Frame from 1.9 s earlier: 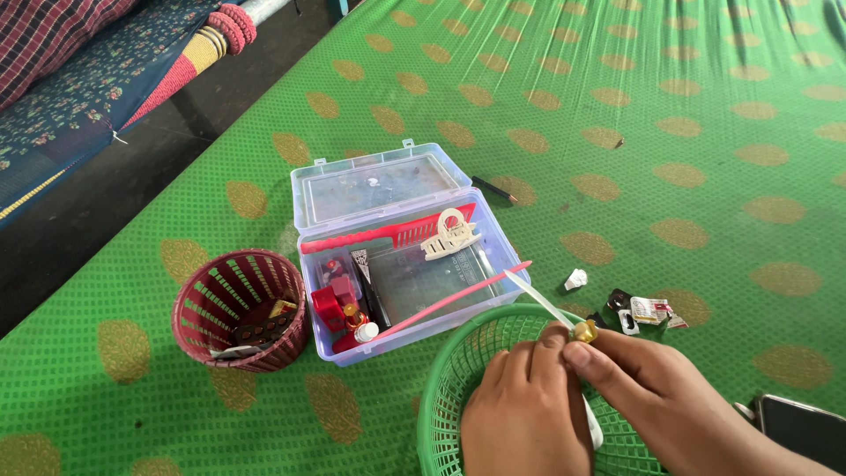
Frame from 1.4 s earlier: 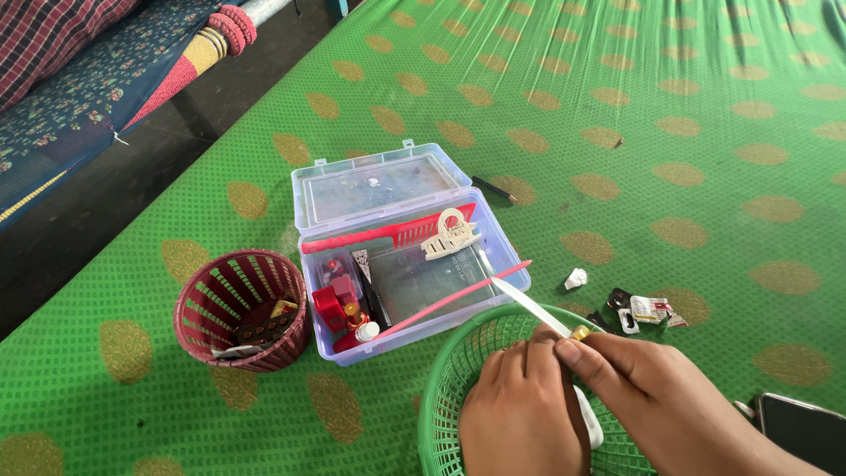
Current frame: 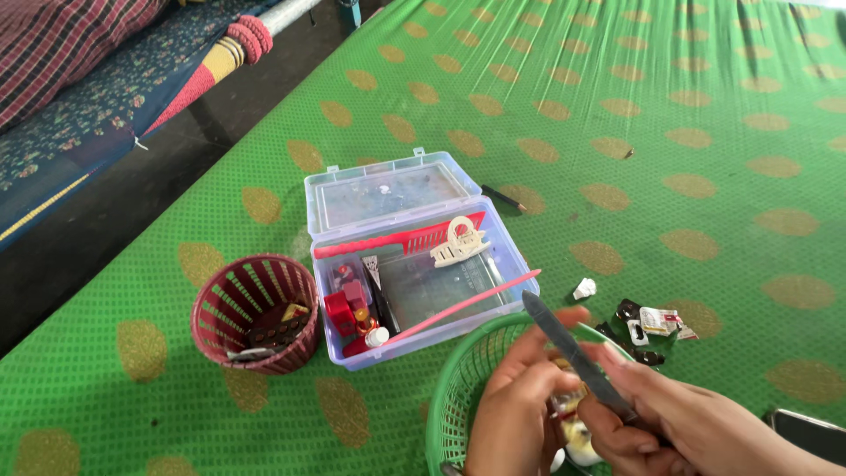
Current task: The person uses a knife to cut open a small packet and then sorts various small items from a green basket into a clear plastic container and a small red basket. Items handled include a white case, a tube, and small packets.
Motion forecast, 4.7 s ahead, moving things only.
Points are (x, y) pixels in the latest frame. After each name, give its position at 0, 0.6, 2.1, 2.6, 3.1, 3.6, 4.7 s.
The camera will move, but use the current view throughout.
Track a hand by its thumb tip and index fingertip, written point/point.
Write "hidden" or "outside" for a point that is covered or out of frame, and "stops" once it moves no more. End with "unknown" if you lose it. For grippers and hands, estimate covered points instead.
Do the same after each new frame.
metal knife: (608, 394) (622, 370) (602, 354) (595, 351) (591, 361) (595, 366) (596, 373)
yellow capsule blister packet: (566, 397) hidden (568, 353) (568, 356) (570, 358) (561, 359) (586, 369)
left hand: (558, 377)/(574, 327) (413, 316)/(431, 313) (552, 353)/(576, 356) (553, 340)/(577, 370) (551, 350)/(564, 378) (544, 350)/(558, 378) (559, 350)/(581, 395)
right hand: (615, 358)/(639, 437) (626, 347)/(648, 422) (626, 387)/(613, 355) (610, 379)/(606, 366) (614, 393)/(609, 371) (613, 399)/(612, 374) (612, 409)/(605, 361)

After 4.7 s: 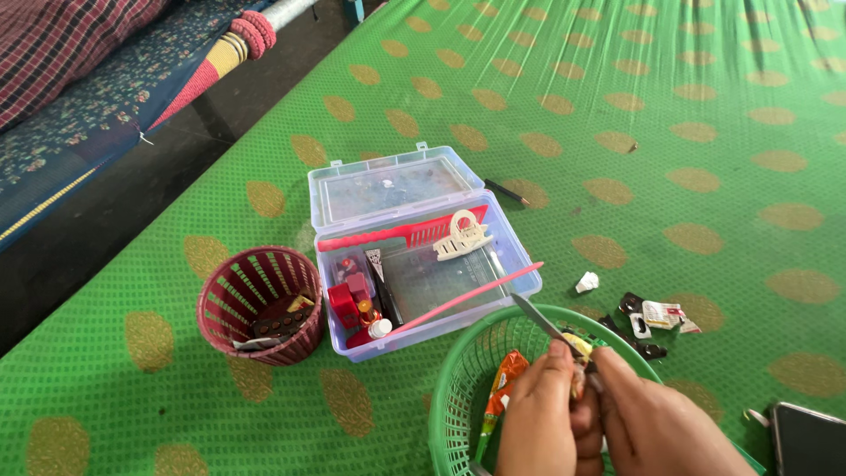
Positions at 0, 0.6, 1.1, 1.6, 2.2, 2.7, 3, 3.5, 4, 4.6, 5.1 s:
metal knife: (587, 364) (570, 341) (564, 337) (555, 346) (595, 343) (577, 336) (562, 322) (567, 337) (568, 333) (572, 338) (562, 344)
yellow capsule blister packet: (576, 360) (503, 308) (528, 324) (542, 341) (517, 302) (542, 349) (552, 345) (567, 355) (569, 355) (570, 347) (560, 357)
left hand: (549, 341)/(571, 386) (511, 307)/(519, 336) (537, 345)/(522, 361) (551, 347)/(536, 358) (521, 332)/(522, 343) (509, 315)/(543, 381) (518, 318)/(555, 381) (536, 326)/(569, 368) (537, 328)/(563, 383) (543, 330)/(573, 367) (540, 352)/(546, 394)
right hand: (603, 399)/(596, 352) (591, 357)/(579, 340) (590, 369)/(579, 333) (591, 386)/(572, 339) (614, 377)/(607, 359) (598, 317)/(607, 378) (596, 335)/(565, 331) (598, 351)/(572, 350) (596, 359)/(564, 336) (585, 359)/(561, 340) (585, 378)/(585, 373)

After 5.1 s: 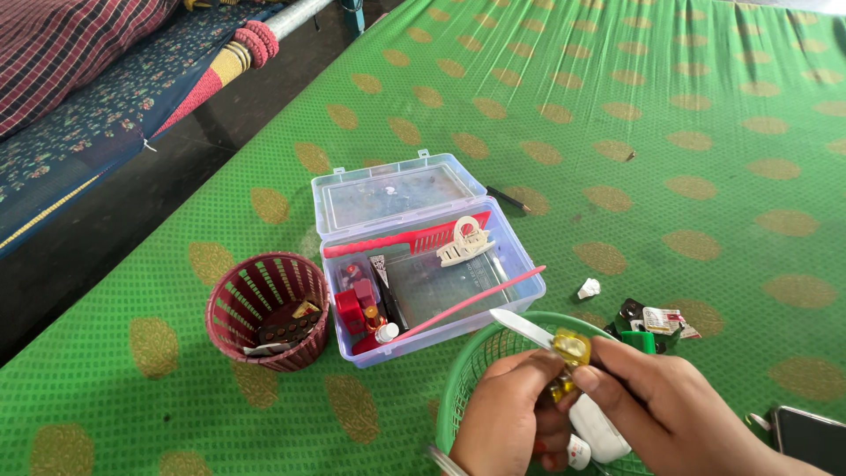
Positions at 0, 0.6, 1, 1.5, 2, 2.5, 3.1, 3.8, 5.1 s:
metal knife: (568, 349) (528, 306) (538, 325) (533, 338) (535, 348) (553, 357) (556, 343) (560, 329) hidden
yellow capsule blister packet: (567, 361) (522, 320) (538, 333) (539, 337) (535, 349) (553, 357) (557, 327) (567, 319) hidden
left hand: (548, 356)/(555, 396) (511, 321)/(528, 373) (518, 331)/(530, 386) (519, 334)/(538, 353) (507, 337)/(519, 381) (519, 345)/(528, 397) (555, 336)/(537, 323) (551, 357)/(548, 338) unknown
right hand: (592, 382)/(591, 378) (547, 338)/(532, 350) (549, 348)/(540, 363) (545, 353)/(522, 363) (543, 354)/(528, 387) (564, 380)/(569, 374) (570, 348)/(551, 357) (563, 339)/(553, 360) unknown

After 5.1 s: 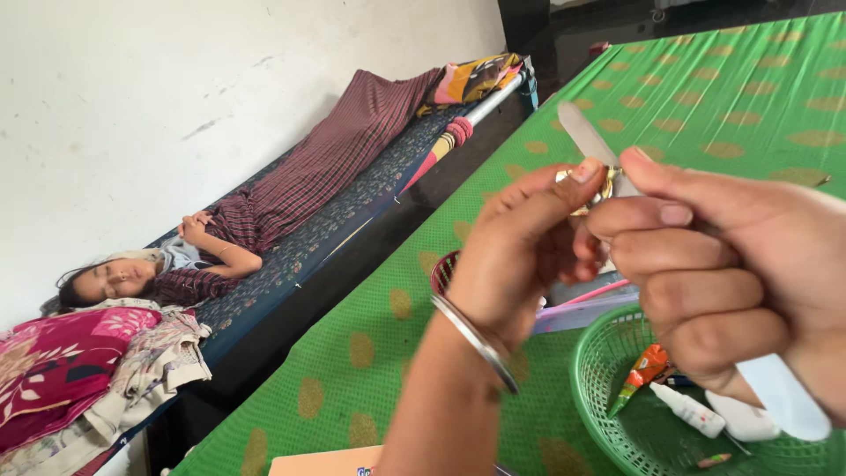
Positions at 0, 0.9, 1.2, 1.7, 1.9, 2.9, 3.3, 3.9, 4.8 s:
metal knife: (681, 258) (714, 360) (700, 338) (684, 312) (718, 341) (734, 390) (739, 405) (742, 408) (745, 412)
yellow capsule blister packet: (591, 185) (701, 325) (674, 347) (664, 357) (668, 358) (700, 370) (692, 373) (695, 372) (700, 371)
left hand: (581, 172)/(599, 199) (673, 317)/(693, 349) (661, 321)/(668, 342) (641, 334)/(667, 372) (648, 339)/(667, 367) (700, 370)/(702, 373) (696, 385)/(687, 370) (698, 381)/(700, 371) (695, 377)/(695, 368)
right hand: (638, 150)/(686, 222) (703, 331)/(711, 375) (697, 334)/(707, 372) (697, 325)/(690, 326) (736, 356)/(728, 347) (769, 419)/(749, 382) (784, 439)/(763, 411) (777, 440)/(770, 425) (776, 441)/(779, 431)

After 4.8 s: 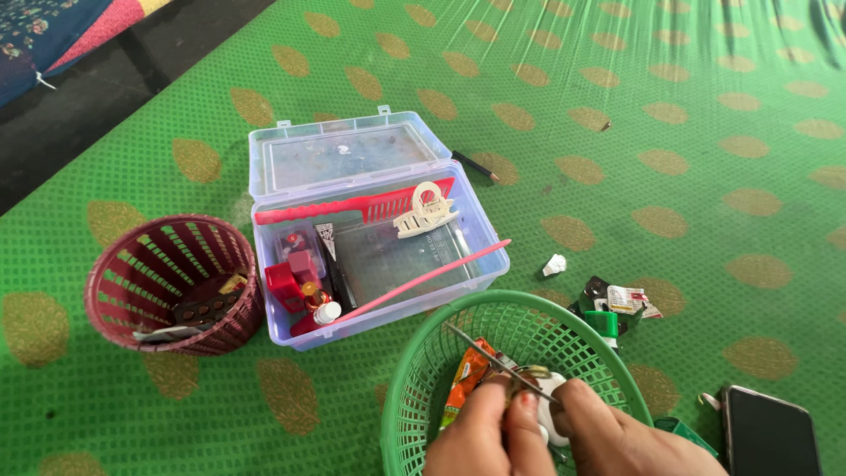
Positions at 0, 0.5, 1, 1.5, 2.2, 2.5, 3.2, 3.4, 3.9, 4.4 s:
metal knife: (547, 397) (553, 403) (553, 406) (547, 396) (556, 399) (631, 336) (561, 411) (559, 407) (546, 413) (532, 380)
yellow capsule blister packet: (524, 381) (516, 379) (497, 373) (526, 385) (510, 376) (509, 399) (507, 390) (524, 398) (516, 404) (533, 388)
left hand: (519, 395)/(516, 373) (516, 403)/(512, 375) (516, 390)/(506, 382) (525, 389)/(513, 375) (524, 390)/(532, 387) (522, 388)/(540, 391) (480, 385)/(513, 367) (500, 381)/(526, 360) (493, 389)/(516, 368) (486, 393)/(536, 362)
right hand: (575, 430)/(577, 417) (583, 429)/(582, 419) (578, 437)/(573, 422) (586, 439)/(577, 422) (605, 438)/(597, 418) (629, 379)/(628, 370) (586, 439)/(584, 429) (588, 436)/(588, 431) (585, 459)/(583, 443) (571, 461)/(560, 378)

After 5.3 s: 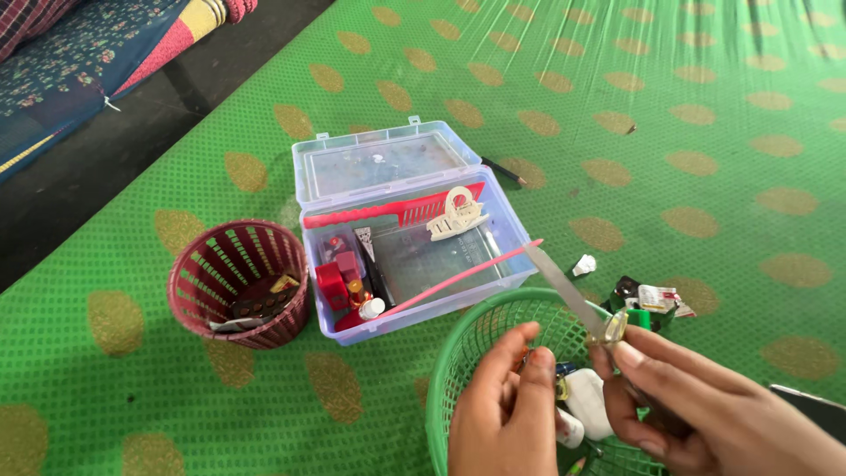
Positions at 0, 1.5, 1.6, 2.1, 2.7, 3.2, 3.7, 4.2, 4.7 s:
metal knife: (601, 331) (578, 397) (581, 392) (575, 378) (535, 214) (497, 240) (512, 252) (528, 264) (542, 252)
yellow capsule blister packet: (613, 328) (578, 410) (583, 408) (559, 377) (499, 215) (507, 226) (514, 235) (519, 243) (517, 250)
left hand: (544, 354)/(542, 336) (537, 366)/(573, 375) (544, 354)/(582, 372) (496, 324)/(555, 349) (486, 160)/(511, 201) (454, 216)/(472, 225) (482, 217)/(500, 253) (505, 241)/(514, 273) (501, 254)/(511, 281)
right hand: (641, 378)/(630, 384) (598, 397)/(637, 465) (599, 391)/(632, 457) (586, 351)/(628, 432) (507, 187)/(548, 236) (480, 228)/(529, 255) (507, 235)/(524, 262) (532, 251)/(510, 259) (529, 229)/(551, 278)

